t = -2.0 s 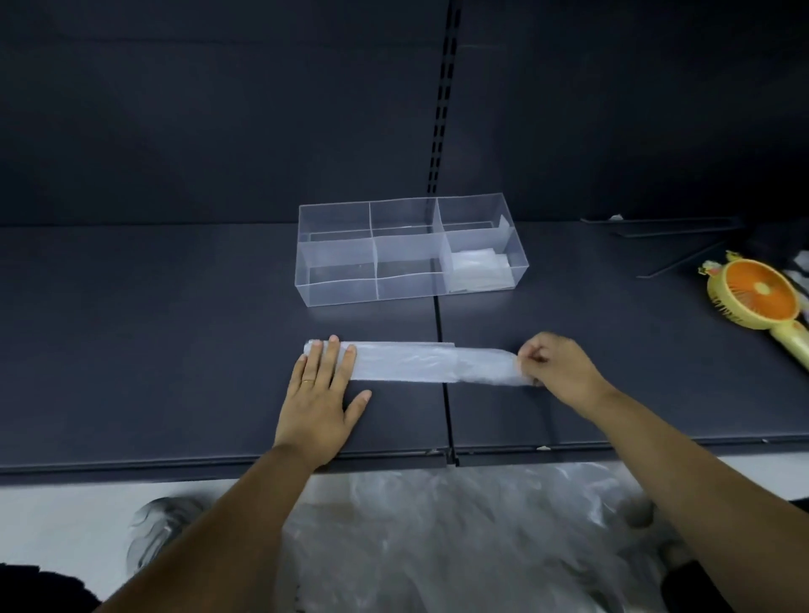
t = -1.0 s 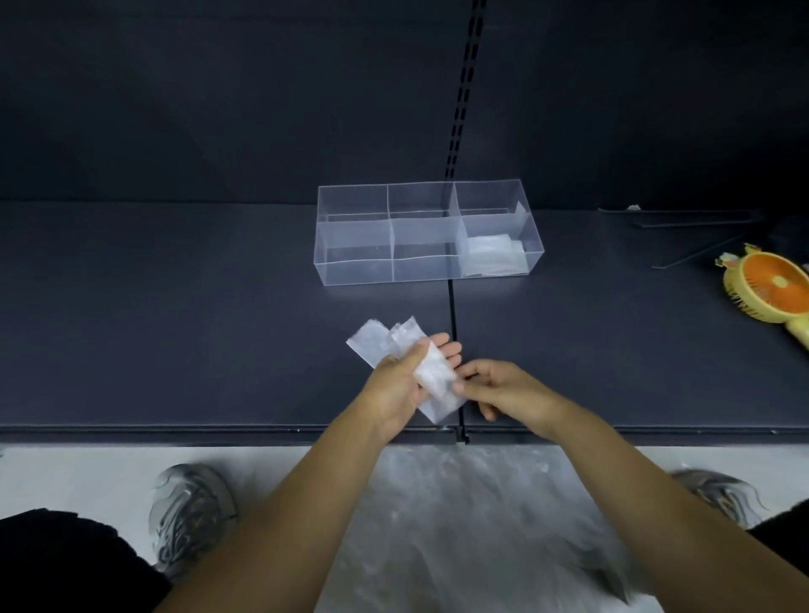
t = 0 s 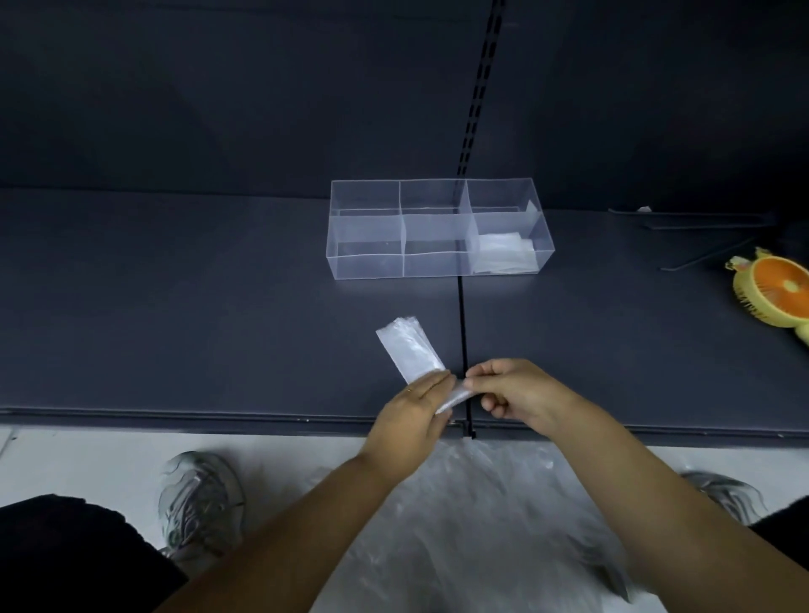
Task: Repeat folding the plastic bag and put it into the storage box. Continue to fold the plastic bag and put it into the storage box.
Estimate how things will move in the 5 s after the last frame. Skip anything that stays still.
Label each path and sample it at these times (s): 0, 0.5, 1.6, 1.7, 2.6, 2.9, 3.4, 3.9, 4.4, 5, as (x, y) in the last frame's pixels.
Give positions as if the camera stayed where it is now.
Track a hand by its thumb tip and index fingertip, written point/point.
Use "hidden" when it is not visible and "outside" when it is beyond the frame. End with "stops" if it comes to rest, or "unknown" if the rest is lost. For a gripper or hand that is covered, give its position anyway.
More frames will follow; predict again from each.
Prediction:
translucent plastic bag: (421, 363) (413, 357) (414, 356) (416, 355) (460, 321) (514, 232) (505, 249) stops
translucent plastic bag: hidden hidden hidden hidden hidden hidden hidden hidden (525, 492) (464, 431)
left hand: (450, 404)/(452, 367) (405, 346)/(416, 347) (417, 377)/(393, 324) (417, 378)/(391, 324) (453, 314)/(451, 300) (420, 344)/(396, 320) (421, 362)/(394, 324) (417, 373)/(394, 330) (476, 390)/(472, 367) (396, 356)/(397, 370)
right hand: (461, 384)/(463, 379) (439, 367)/(434, 357) (442, 360)/(448, 352) (447, 355)/(448, 353) (473, 326)/(472, 330) (528, 231)/(538, 237) (529, 237)/(551, 216) (498, 502)/(513, 491) (540, 365)/(544, 405) (560, 388)/(556, 382)

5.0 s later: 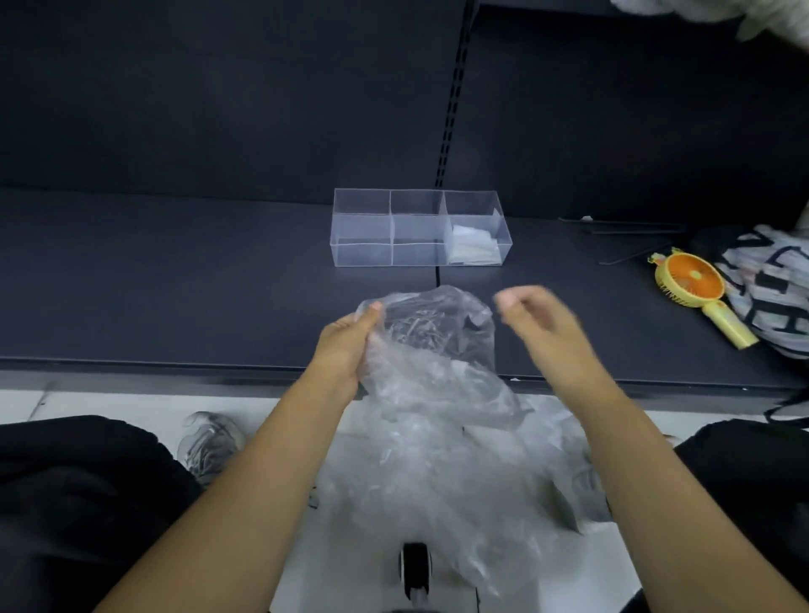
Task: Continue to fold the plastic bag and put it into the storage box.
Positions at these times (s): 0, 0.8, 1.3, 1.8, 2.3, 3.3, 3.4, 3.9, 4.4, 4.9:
translucent plastic bag: (436, 360) (455, 405) (449, 390) (479, 397) (468, 396) (385, 355) (384, 354) (383, 349) stops
left hand: (385, 301)/(386, 318) (398, 312)/(402, 331) (370, 305)/(383, 334) (456, 321)/(443, 319) (376, 300)/(385, 309) (330, 293)/(333, 296) stops
right hand: (493, 299)/(493, 300) (482, 330)/(513, 275) (479, 307)/(494, 338) (540, 312)/(547, 350) (547, 309)/(547, 334) (484, 305)/(481, 307) (482, 290)/(480, 301) (478, 280)/(473, 286) (474, 293)/(473, 289) (484, 299)/(494, 299)

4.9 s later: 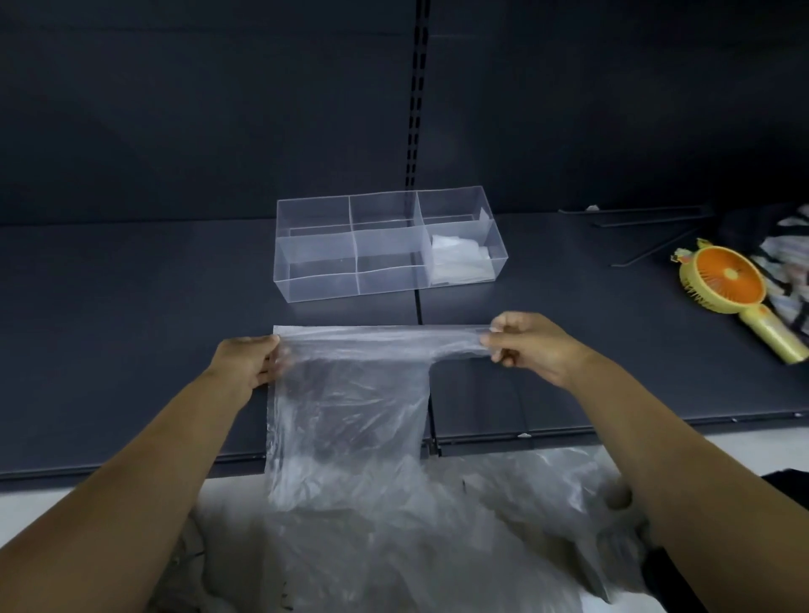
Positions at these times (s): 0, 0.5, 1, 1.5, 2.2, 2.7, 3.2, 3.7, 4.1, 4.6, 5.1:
translucent plastic bag: (354, 415) (355, 385) (351, 387) (353, 393) (355, 389) (342, 386) (351, 392) (327, 393) (334, 378) (338, 360) (338, 358)
left hand: (280, 337)/(281, 340) (260, 338)/(265, 352) (288, 449)/(287, 455) (257, 414)/(258, 399) (297, 399)/(275, 354) (301, 362)/(283, 322) (345, 434)/(330, 381) (249, 491)/(305, 440) (266, 413)/(269, 410) (251, 360)/(249, 372) (243, 360)/(223, 359)
right hand: (478, 338)/(490, 338) (505, 350)/(507, 374) (499, 424)/(499, 433) (491, 397)/(491, 380) (415, 387)/(453, 349) (362, 347)/(381, 307) (423, 408)/(441, 360) (508, 453)/(498, 454) (506, 408)/(510, 418) (449, 308)/(454, 324) (445, 299)/(449, 317)

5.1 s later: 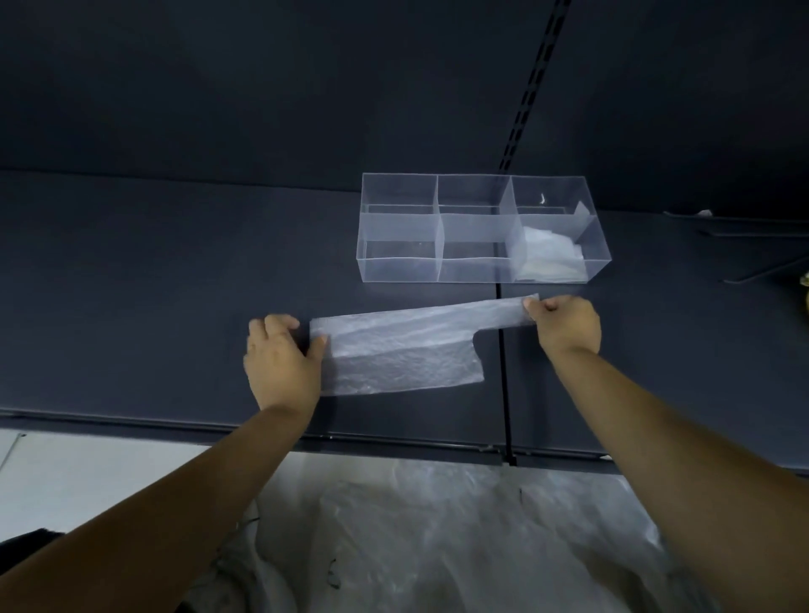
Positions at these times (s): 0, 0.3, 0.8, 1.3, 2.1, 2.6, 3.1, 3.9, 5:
translucent plastic bag: (411, 346) (412, 347) (403, 348) (406, 345) (439, 360) (440, 369) (437, 368) (437, 366) (431, 343)
left hand: (317, 336)/(297, 332) (362, 359)/(351, 320) (363, 378)/(332, 319) (427, 411)/(412, 349) (424, 410)/(428, 395) (403, 405)/(398, 388) (404, 409)/(395, 386) (402, 419)/(396, 385) (329, 342)/(332, 344)
right hand: (529, 297)/(531, 318) (497, 307)/(494, 294) (445, 337)/(459, 297) (472, 383)/(474, 378) (475, 420)/(468, 386) (564, 352)/(585, 331) (574, 339)/(574, 345) (476, 425)/(478, 405) (485, 337)/(489, 334)

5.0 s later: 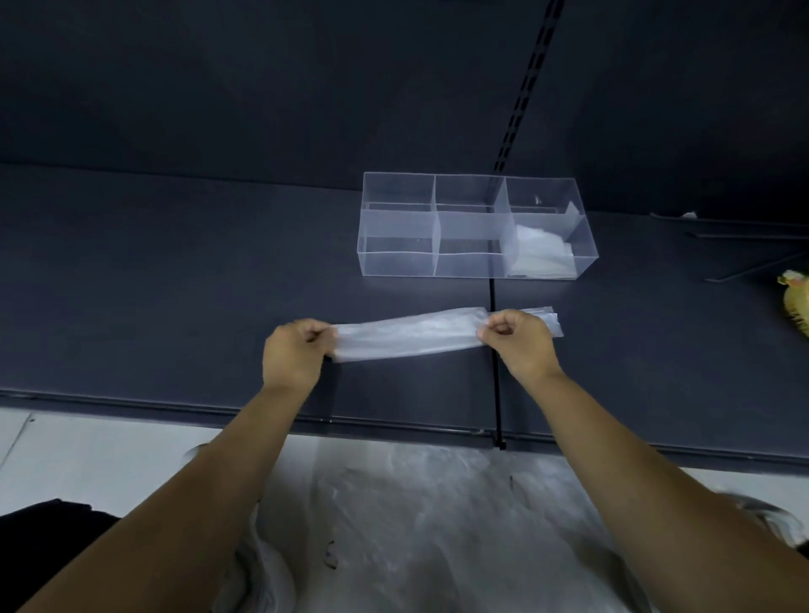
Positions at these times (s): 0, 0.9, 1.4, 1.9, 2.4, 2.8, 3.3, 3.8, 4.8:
translucent plastic bag: (427, 334) (447, 333) (448, 334) (471, 362) (486, 397) (475, 382) (470, 386) (450, 364) (444, 357)
left hand: (330, 332)/(332, 334) (414, 381)/(397, 340) (416, 381)/(398, 337) (435, 399)/(420, 342) (567, 419)/(577, 419) (470, 348)/(487, 349) (438, 345)/(437, 321) (454, 385)/(466, 395) (445, 382)/(417, 330)
right hand: (479, 329)/(482, 326) (417, 353)/(426, 311) (547, 317)/(550, 303) (570, 386)/(572, 380) (596, 346)/(580, 369) (509, 399)/(508, 403) (505, 401)/(510, 395) (498, 378)/(499, 346) (447, 369)/(466, 352)

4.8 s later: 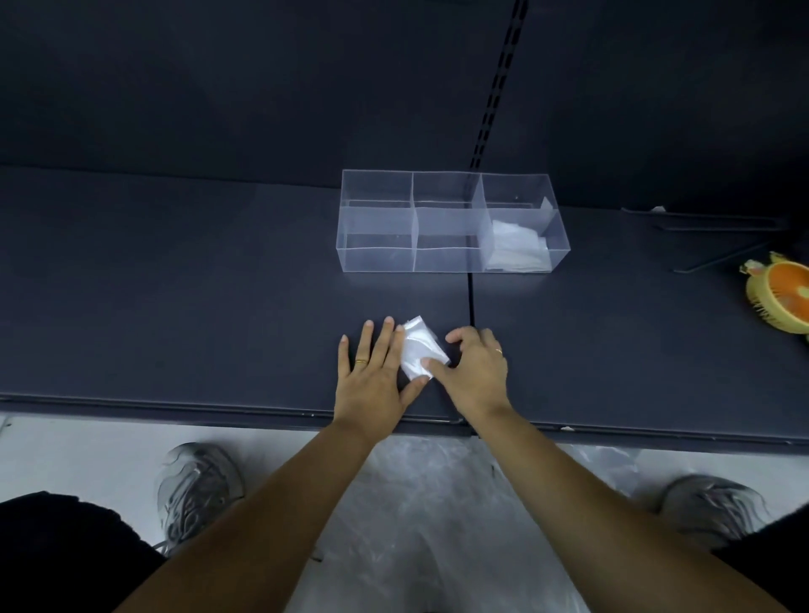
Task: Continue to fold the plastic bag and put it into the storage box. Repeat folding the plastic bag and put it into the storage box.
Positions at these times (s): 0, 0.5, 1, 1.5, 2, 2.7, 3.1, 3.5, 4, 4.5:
translucent plastic bag: (422, 349) (418, 346) (470, 291) (514, 244) (513, 248) (525, 252) stops
translucent plastic bag: hidden hidden hidden hidden hidden (497, 555) (584, 512) (520, 482) (515, 526) (524, 507)
left hand: (424, 373)/(397, 323) (424, 373)/(386, 318) (426, 373)/(380, 320) (427, 373)/(382, 330) (426, 370)/(381, 329) (422, 376)/(382, 321) (542, 449)/(527, 417) (451, 407)/(444, 404) (417, 430)/(415, 439) (510, 446)/(482, 374)
right hand: (427, 361)/(445, 344) (437, 354)/(445, 357) (487, 292)/(500, 269) (548, 231)/(552, 213) (503, 231)/(515, 269) (495, 529)/(516, 529) (565, 386)/(558, 418) (684, 439)/(594, 402) (625, 497)/(633, 511) (664, 466)/(686, 499)

